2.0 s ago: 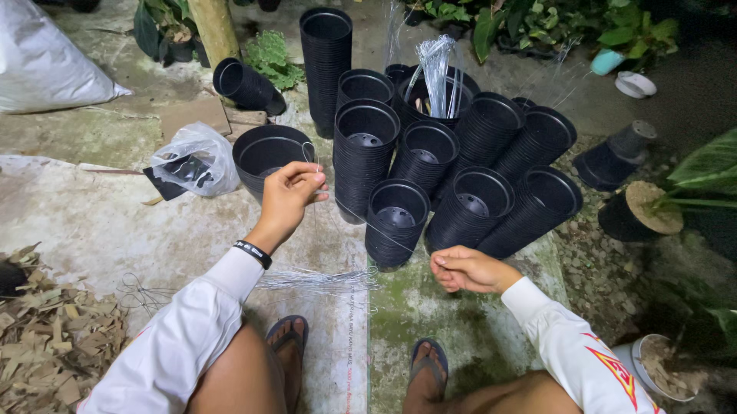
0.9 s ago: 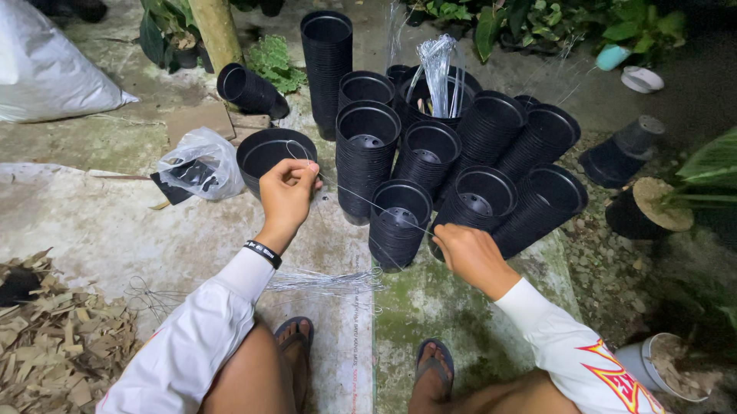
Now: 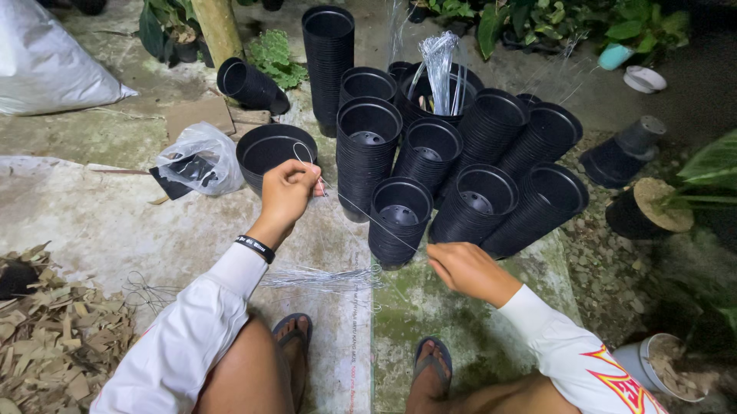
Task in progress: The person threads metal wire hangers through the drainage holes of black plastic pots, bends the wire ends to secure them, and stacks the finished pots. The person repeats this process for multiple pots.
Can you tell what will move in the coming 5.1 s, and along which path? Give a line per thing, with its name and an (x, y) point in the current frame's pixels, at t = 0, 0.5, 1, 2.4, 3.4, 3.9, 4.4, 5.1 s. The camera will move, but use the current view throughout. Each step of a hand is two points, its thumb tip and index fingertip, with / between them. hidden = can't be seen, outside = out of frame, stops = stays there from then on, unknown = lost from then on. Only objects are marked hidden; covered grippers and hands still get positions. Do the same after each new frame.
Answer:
three-legged metal wire hanger: (357, 208) (347, 207) (350, 203) (367, 214) (381, 209) (401, 205) (486, 132) (513, 114)
left hand: (317, 169)/(317, 172) (302, 165)/(302, 167) (310, 166)/(310, 168) (339, 177)/(340, 172) (362, 180)/(365, 174) (383, 169)/(386, 162) (386, 167)/(390, 174) (404, 230)/(400, 230)
right hand: (430, 262)/(436, 259) (427, 263)/(419, 256) (416, 262)/(416, 259) (415, 268)/(414, 267) (441, 283)/(443, 289) (458, 275)/(457, 280) (504, 245)/(496, 249) (493, 219)/(486, 219)

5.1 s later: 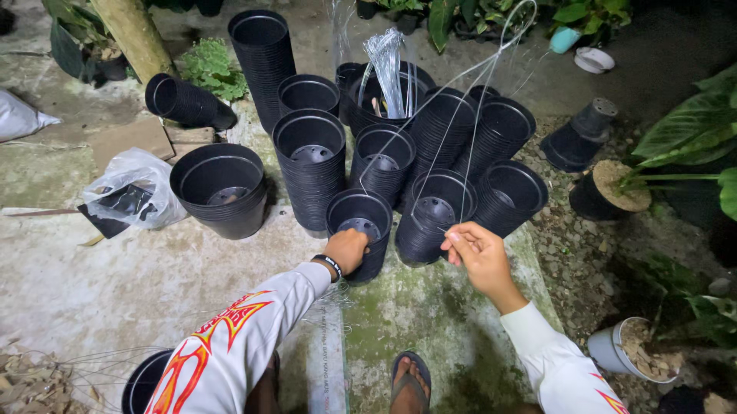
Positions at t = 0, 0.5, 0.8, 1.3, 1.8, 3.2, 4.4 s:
three-legged metal wire hanger: (463, 121) (421, 81) (426, 65) (380, 106) (388, 126) (401, 209) (356, 246)
black plastic pot: (359, 222) (366, 216) (363, 326) (352, 376) (351, 380) (351, 380) (349, 392)
left hand: (367, 248)/(362, 248) (365, 248)/(371, 240) (339, 385)/(342, 383) outside (252, 331)/(245, 306) (281, 320)/(293, 311) (300, 328)/(308, 323)
right hand: (453, 235)/(446, 235) (444, 224)/(439, 224) (458, 240)/(451, 240) (434, 287)/(428, 287) (443, 306)/(435, 306) (427, 345)/(423, 347) (428, 373)/(421, 369)

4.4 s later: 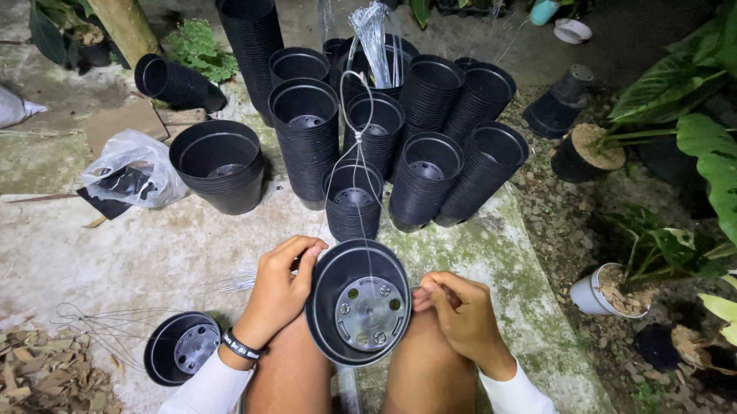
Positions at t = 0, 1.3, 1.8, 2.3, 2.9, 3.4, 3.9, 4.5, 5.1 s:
three-legged metal wire hanger: (358, 178) (299, 192) (377, 163) (417, 158) (413, 156) (395, 155) (393, 151) (401, 167) (403, 168)
black plastic pot: (360, 302) (365, 297) (365, 298) (353, 306) (354, 304) (354, 305) (352, 304) (350, 306) (345, 309)
left hand: (314, 248)/(321, 246) (343, 241)/(349, 241) (322, 246)/(328, 243) (318, 253)/(326, 249) (318, 249)/(326, 244) (318, 249)/(327, 247) (313, 253)/(320, 250) (309, 257)/(316, 252) (303, 261)/(310, 256)
right hand: (427, 284)/(420, 284) (424, 304)/(420, 296) (436, 287)/(434, 269) (415, 277)/(410, 269) (419, 283)/(416, 274) (411, 283)/(408, 268) (401, 291)/(407, 275) (401, 289)/(401, 284) (398, 288)/(400, 287)

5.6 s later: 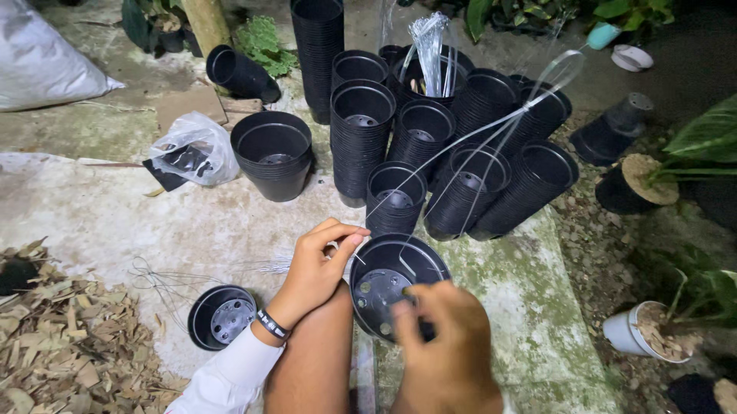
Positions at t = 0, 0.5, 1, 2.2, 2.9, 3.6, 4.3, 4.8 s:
three-legged metal wire hanger: (461, 164) (438, 152) (404, 153) (408, 160) (410, 162) (397, 168) (416, 163) (420, 169)
black plastic pot: (397, 287) (402, 287) (404, 286) (410, 286) (414, 273) (408, 277) (409, 280) (411, 284)
left hand: (359, 239)/(366, 234) (341, 262)/(347, 253) (355, 264)/(361, 251) (384, 279)/(385, 263) (366, 278)/(359, 273) (366, 289)/(367, 274) (384, 299)/(388, 278) (397, 306)/(390, 295)
right hand: (401, 309)/(412, 296) (346, 301)/(355, 298) (415, 296)/(416, 284) (416, 295)/(429, 283) (382, 289)/(386, 285) (381, 294)/(383, 288) (396, 304)/(399, 300) (409, 315)/(412, 304)

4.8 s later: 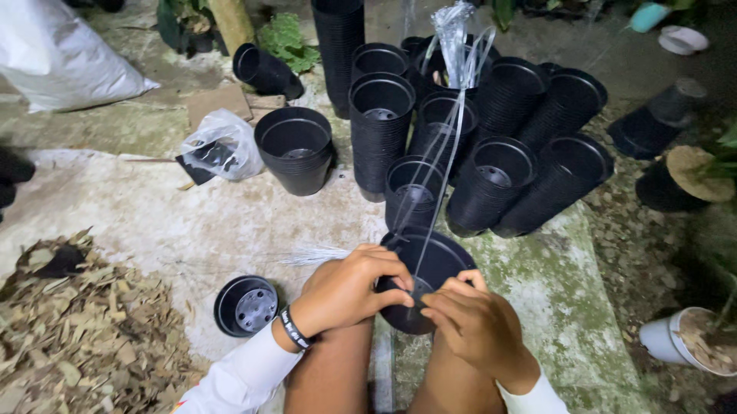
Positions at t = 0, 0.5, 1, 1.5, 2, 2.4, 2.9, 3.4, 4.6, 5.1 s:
three-legged metal wire hanger: (438, 161) (446, 152) (447, 157) (445, 157) (438, 155) (442, 155) (444, 154) (430, 151) (419, 155) (428, 152)
black plastic pot: (426, 279) (425, 279) (420, 274) (417, 277) (420, 280) (421, 280) (422, 280) (421, 287) (418, 294) (416, 294)
left hand: (411, 302)/(404, 290) (416, 299)/(411, 292) (415, 299)/(408, 287) (414, 296)/(410, 288) (422, 290)/(420, 285) (423, 295)/(420, 291) (421, 292)/(420, 288) (435, 299)/(431, 298) (437, 252)/(436, 257) (438, 265)/(448, 250)
right hand: (423, 311)/(427, 300) (430, 299)/(430, 285) (427, 271)/(423, 272) (429, 268)/(424, 269) (439, 261)/(435, 265) (438, 260)/(433, 264) (435, 275)/(435, 270) (441, 289)/(441, 287) (433, 306)/(437, 297) (438, 298)/(426, 284)

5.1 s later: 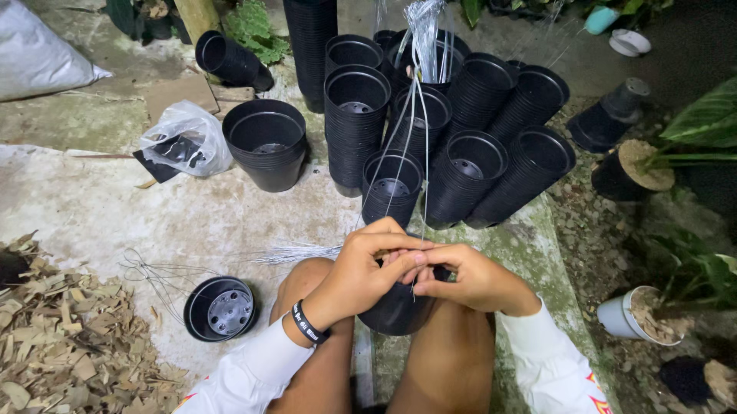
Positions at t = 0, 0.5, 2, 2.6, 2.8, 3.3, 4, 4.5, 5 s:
three-legged metal wire hanger: (407, 147) (422, 151) (488, 91) (483, 111) (484, 106) (465, 102) (457, 109) (466, 124) (421, 120)
black plastic pot: (397, 287) (394, 283) (386, 142) (378, 139) (374, 139) (401, 166) (406, 173) (407, 180) (401, 192)
left hand: (419, 258)/(428, 243) (400, 305)/(398, 278) (410, 178)/(408, 179) (413, 184)/(401, 180) (409, 184)/(397, 178) (407, 192)/(412, 170) (398, 210)/(392, 198) (413, 219)/(406, 211) (414, 212)/(404, 208)
right hand: (419, 291)/(406, 277) (415, 301)/(418, 294) (424, 169)/(427, 166) (412, 159)/(414, 168) (406, 160)/(406, 176) (429, 177)/(433, 193) (441, 172)/(443, 187) (445, 167)/(443, 179) (436, 176)/(439, 188)

